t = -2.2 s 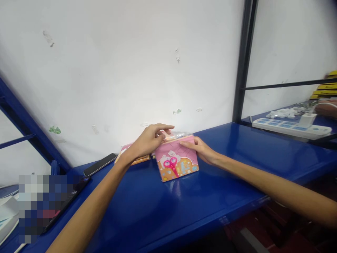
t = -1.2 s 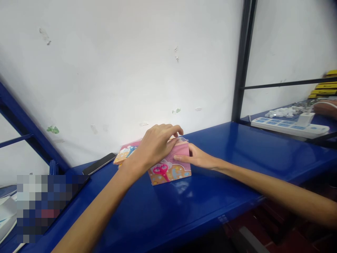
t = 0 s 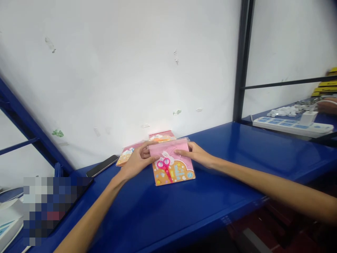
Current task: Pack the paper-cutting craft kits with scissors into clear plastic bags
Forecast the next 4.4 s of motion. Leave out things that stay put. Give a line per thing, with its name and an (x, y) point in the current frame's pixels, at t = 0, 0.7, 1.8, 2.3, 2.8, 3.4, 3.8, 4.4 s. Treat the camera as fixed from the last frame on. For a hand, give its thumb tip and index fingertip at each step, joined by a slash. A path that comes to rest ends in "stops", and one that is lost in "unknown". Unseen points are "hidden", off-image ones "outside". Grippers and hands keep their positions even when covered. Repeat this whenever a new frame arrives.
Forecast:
bagged pink craft kit: (172, 162) (175, 179) (175, 179) (175, 179) (176, 180) stops
left hand: (161, 155)/(159, 142) (157, 163)/(158, 167) (158, 164)/(160, 166) (157, 164)/(160, 165) (156, 165)/(162, 166) (160, 169)/(167, 166) (158, 168)/(162, 169) (165, 168)/(169, 167)
right hand: (175, 153)/(172, 151) (178, 157)/(178, 159) (179, 158)/(176, 160) (182, 158)/(178, 159) (181, 159)/(176, 163) (181, 158)/(175, 160) (185, 160)/(177, 162) (184, 161)/(175, 163)

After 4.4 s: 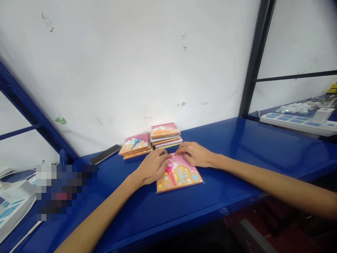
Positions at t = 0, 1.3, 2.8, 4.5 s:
bagged pink craft kit: (178, 173) (177, 171) (134, 142) (133, 140)
red paper stack: (167, 128) (167, 128) (167, 128) (175, 137)
white and orange cover card: (164, 131) (164, 131) (164, 131) (175, 140)
clear plastic bag: (165, 129) (165, 129) (165, 129) (175, 138)
left hand: (168, 159)/(171, 159) (161, 157)/(162, 158) (132, 137)/(128, 133) (155, 158)/(154, 164)
right hand: (187, 153)/(177, 155) (181, 147)/(181, 150) (183, 139)/(182, 140) (179, 133)/(182, 128)

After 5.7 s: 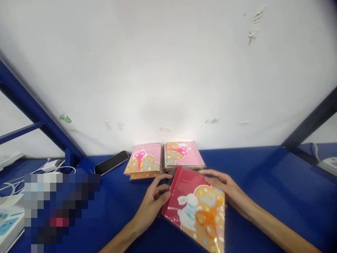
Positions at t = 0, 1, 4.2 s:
orange scissors: (209, 219) (212, 211) hidden
clear plastic bag: (196, 209) (200, 210) (236, 186)
left hand: (174, 192)/(172, 179) (174, 191)/(178, 201) unknown
right hand: (207, 176)/(198, 173) (204, 204)/(192, 192) (214, 218)/(210, 223)

